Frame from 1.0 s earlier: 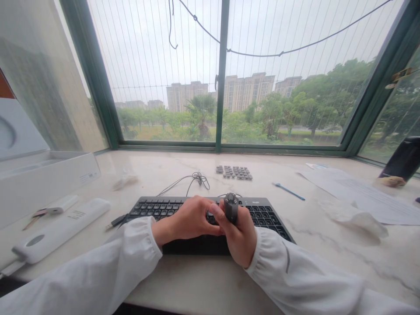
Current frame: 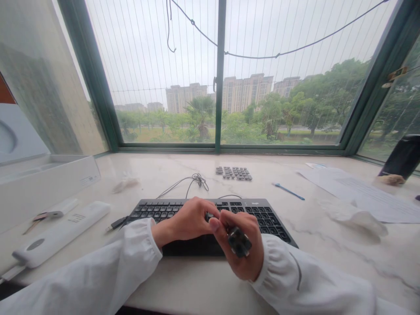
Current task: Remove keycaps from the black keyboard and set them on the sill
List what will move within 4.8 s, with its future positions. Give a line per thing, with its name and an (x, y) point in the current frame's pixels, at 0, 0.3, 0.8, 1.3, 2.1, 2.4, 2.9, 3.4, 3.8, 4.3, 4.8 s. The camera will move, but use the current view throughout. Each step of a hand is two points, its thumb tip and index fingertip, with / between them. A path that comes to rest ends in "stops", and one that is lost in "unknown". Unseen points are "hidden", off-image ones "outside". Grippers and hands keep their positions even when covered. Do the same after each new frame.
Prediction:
dark gray handheld prying tool: (238, 241) (241, 183) (233, 191) (235, 195) (228, 201) (226, 203) (223, 206) stops
black keycap: (209, 216) (225, 206) (215, 197) (215, 195) (212, 217) (214, 223) (216, 229) stops
left hand: (222, 227)/(221, 226) (224, 210)/(223, 203) (220, 203)/(215, 194) (216, 198)/(213, 196) (214, 226)/(215, 224) (214, 231)/(216, 229) (214, 235)/(219, 233) stops
right hand: (212, 223)/(230, 242) (228, 188)/(238, 198) (223, 199)/(228, 199) (225, 199)/(225, 194) (229, 225)/(229, 220) (231, 229)/(229, 222) (232, 231)/(230, 222) (231, 231)/(223, 229) stops

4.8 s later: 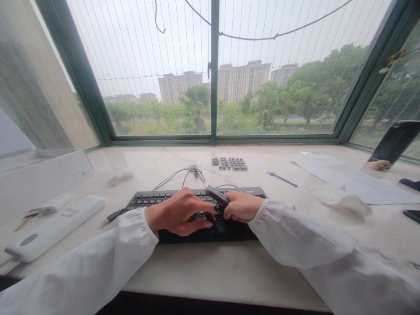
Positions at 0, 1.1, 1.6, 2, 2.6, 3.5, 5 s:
dark gray handheld prying tool: (217, 195) (219, 195) (222, 195) (221, 197) (221, 198) (220, 195) (231, 186)
black keycap: (211, 218) (211, 217) (211, 217) (211, 218) (212, 218) (213, 216) (219, 196)
left hand: (210, 225)/(216, 221) (210, 224)/(217, 220) (210, 224)/(217, 221) (210, 224)/(217, 221) (210, 225)/(216, 221) (210, 223)/(214, 221) (215, 202)/(213, 196)
right hand: (227, 217)/(222, 216) (226, 218)/(222, 214) (231, 215)/(228, 212) (228, 218)/(225, 215) (228, 218)/(227, 215) (227, 217)/(227, 211) (228, 196)/(230, 199)

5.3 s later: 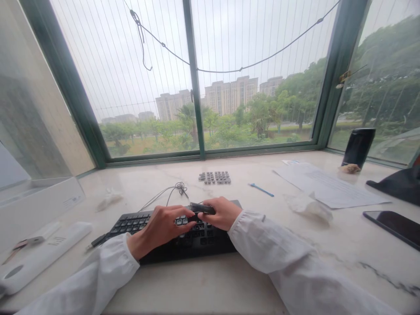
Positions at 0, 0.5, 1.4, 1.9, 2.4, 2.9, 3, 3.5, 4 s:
dark gray handheld prying tool: (202, 208) (232, 176) (232, 179) stops
black keycap: (194, 218) (196, 176) (200, 179) stops
left hand: (192, 223)/(191, 216) (196, 179)/(194, 178) (202, 181)/(200, 180) (202, 181)/(201, 180) (201, 181)/(201, 181) (201, 179)/(200, 180) (200, 177)/(199, 178) (196, 175)/(198, 177) (195, 175)/(198, 178)
right hand: (200, 214)/(206, 217) (230, 179)/(233, 184) (233, 182)/(235, 186) stops

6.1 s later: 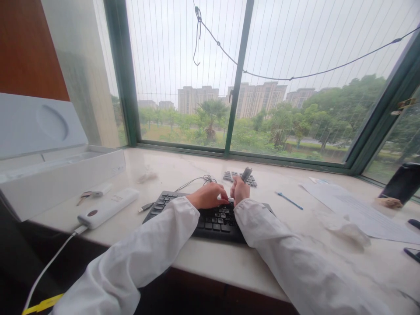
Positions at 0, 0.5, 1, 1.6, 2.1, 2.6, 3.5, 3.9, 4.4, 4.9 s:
dark gray handheld prying tool: (245, 176) (247, 178) (245, 176) (249, 179) (242, 177) (245, 177) (252, 180) (252, 181) (248, 178) (244, 177)

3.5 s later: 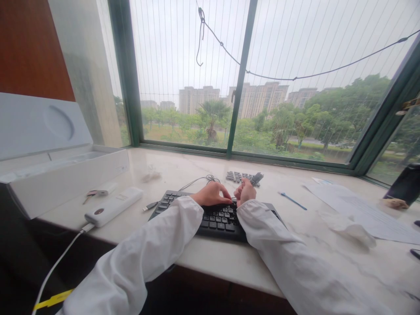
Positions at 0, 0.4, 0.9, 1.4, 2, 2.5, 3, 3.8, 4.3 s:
dark gray handheld prying tool: (255, 179) (256, 181) (252, 178) (248, 176) (241, 179) (276, 170) (266, 167) (263, 189) (261, 189)
black keycap: hidden hidden hidden hidden hidden (230, 199) (236, 198) (229, 189) (219, 177)
left hand: (233, 202)/(231, 200) (233, 203)/(231, 200) (233, 202)/(231, 200) (233, 202)/(229, 200) (230, 201)/(227, 200) (232, 202)/(230, 201) (238, 207)/(238, 199) (230, 190)/(228, 191) (223, 176)/(222, 175)
right hand: (242, 178)/(247, 187) (242, 179)/(247, 188) (239, 176)/(245, 186) (234, 176)/(241, 188) (229, 178)/(232, 191) (257, 165)/(257, 179) (254, 166)/(254, 177) (266, 192)/(267, 195) (267, 193)/(268, 194)

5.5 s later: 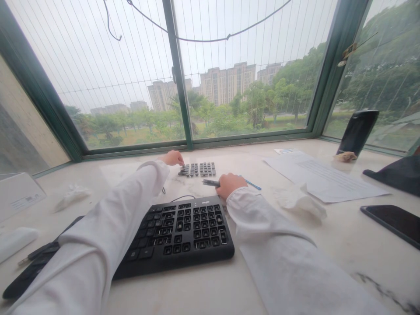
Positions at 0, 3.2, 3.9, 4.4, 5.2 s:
dark gray handheld prying tool: hidden (211, 183) (212, 181) (213, 179) (201, 177)
left hand: (183, 165)/(183, 164) (185, 164)/(183, 165) (180, 159)/(178, 160) (174, 176)/(177, 178) (158, 209)/(161, 210)

